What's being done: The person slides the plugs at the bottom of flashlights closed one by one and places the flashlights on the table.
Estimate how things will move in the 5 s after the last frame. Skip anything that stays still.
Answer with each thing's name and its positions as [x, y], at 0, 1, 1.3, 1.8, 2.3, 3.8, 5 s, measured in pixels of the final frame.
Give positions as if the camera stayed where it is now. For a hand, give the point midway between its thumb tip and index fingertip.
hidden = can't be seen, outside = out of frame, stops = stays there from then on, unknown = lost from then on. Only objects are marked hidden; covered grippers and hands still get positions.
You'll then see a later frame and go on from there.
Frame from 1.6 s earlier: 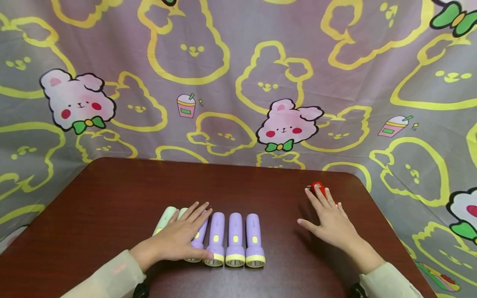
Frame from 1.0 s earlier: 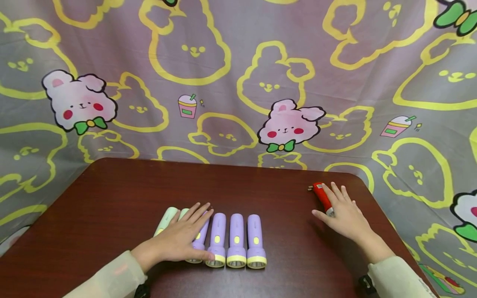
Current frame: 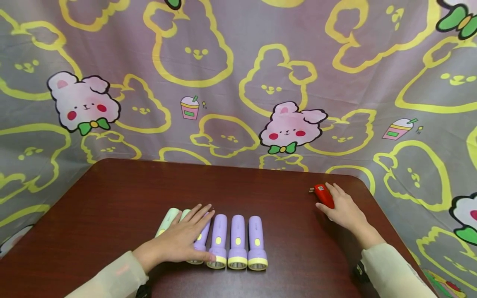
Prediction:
red flashlight: [325, 197] [326, 199] [326, 199] [327, 200] [328, 200] [319, 198] [301, 201]
right hand: [322, 194] [324, 196] [326, 197] [328, 199] [327, 201] [318, 197] [298, 198]

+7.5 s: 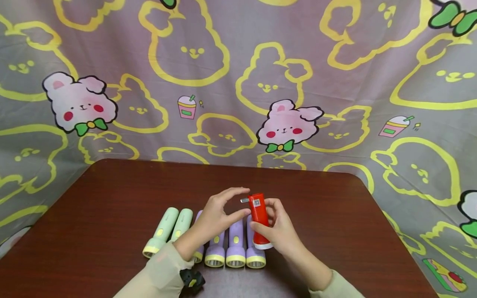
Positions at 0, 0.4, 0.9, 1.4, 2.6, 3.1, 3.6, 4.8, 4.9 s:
red flashlight: [260, 219] [258, 219] [258, 221] [257, 223] [252, 215] [250, 216] [248, 216] [247, 220] [248, 221]
right hand: [255, 214] [253, 215] [253, 216] [252, 218] [246, 211] [245, 212] [243, 212] [242, 218] [243, 217]

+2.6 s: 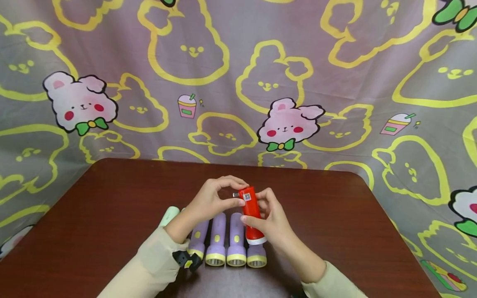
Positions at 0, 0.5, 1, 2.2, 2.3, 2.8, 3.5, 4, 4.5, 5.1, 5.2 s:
red flashlight: [252, 214] [250, 215] [249, 215] [247, 220] [249, 221] [255, 221] [263, 219] [270, 217] [275, 217] [277, 222] [277, 224]
left hand: [246, 196] [245, 196] [243, 196] [243, 202] [244, 202] [249, 202] [258, 200] [264, 198] [270, 199] [273, 204] [274, 206]
right hand: [247, 210] [246, 211] [243, 211] [242, 217] [243, 217] [252, 216] [263, 213] [269, 212] [276, 213] [277, 219] [277, 221]

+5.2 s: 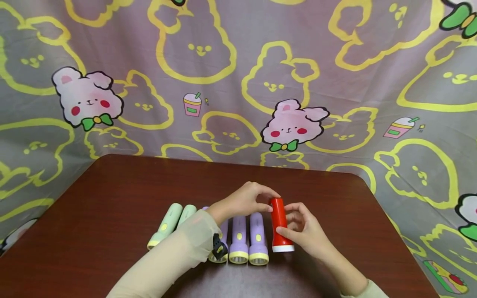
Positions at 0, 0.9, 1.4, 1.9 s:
red flashlight: [280, 223] [277, 232] [276, 233] hidden
left hand: [277, 206] [275, 214] [274, 216] unknown

